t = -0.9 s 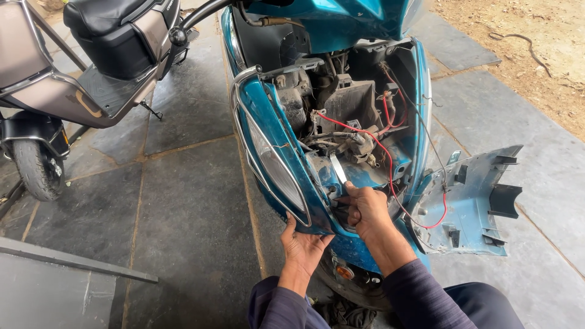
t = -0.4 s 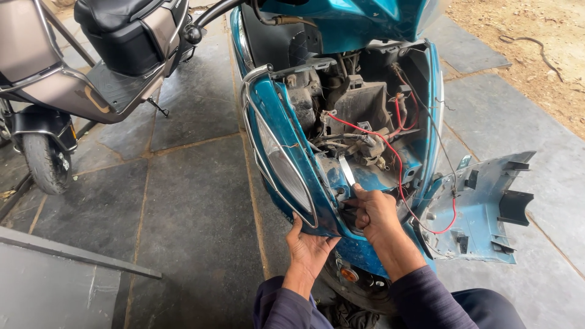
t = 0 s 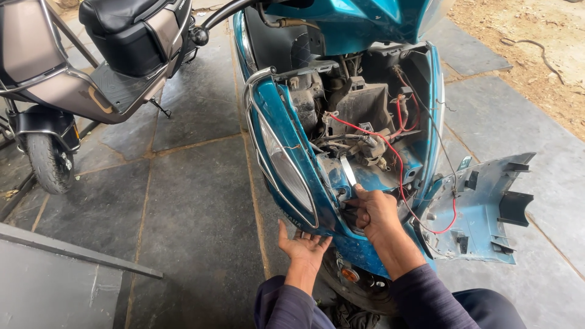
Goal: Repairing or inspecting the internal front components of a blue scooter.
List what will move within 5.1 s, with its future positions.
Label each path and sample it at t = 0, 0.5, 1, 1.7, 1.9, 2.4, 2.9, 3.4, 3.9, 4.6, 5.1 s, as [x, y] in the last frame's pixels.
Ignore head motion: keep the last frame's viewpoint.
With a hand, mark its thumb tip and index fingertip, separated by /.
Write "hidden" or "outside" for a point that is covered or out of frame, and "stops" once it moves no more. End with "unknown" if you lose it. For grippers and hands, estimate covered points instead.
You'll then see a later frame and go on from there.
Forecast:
left hand: [280, 222]/[305, 222] [271, 207]/[290, 196] [271, 207]/[291, 194] [272, 205]/[292, 192] [273, 205]/[292, 191] [273, 202]/[293, 189] [272, 203]/[292, 191] [271, 203]/[290, 189] [270, 204]/[291, 190] [276, 202]/[298, 186] [272, 207]/[290, 193]
right hand: [358, 187]/[355, 196] [360, 186]/[358, 196] [359, 185]/[356, 196] [370, 169]/[355, 191] [365, 170]/[351, 190] [365, 176]/[356, 187] [363, 181]/[358, 184] [364, 183]/[357, 185] [364, 182]/[355, 185] [365, 186]/[355, 193] [364, 187]/[356, 189]

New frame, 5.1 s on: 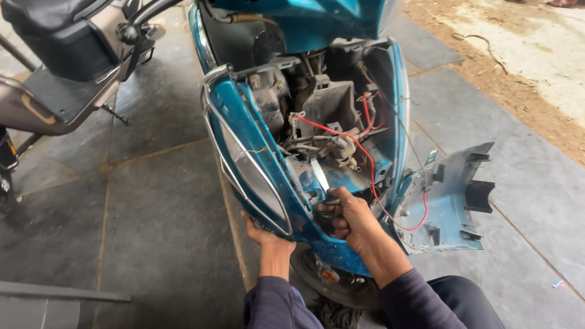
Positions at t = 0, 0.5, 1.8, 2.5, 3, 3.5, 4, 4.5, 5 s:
left hand: [241, 218]/[260, 201] [242, 216]/[261, 199] [245, 218]/[266, 200] [245, 219]/[266, 200] [210, 285]/[209, 255] [185, 285]/[178, 256] [247, 223]/[268, 205] stops
right hand: [336, 191]/[327, 193] [340, 189]/[330, 192] [333, 190]/[331, 203] [332, 189]/[330, 201] [335, 189]/[333, 202] [336, 188]/[335, 201] [334, 191]/[333, 204] stops

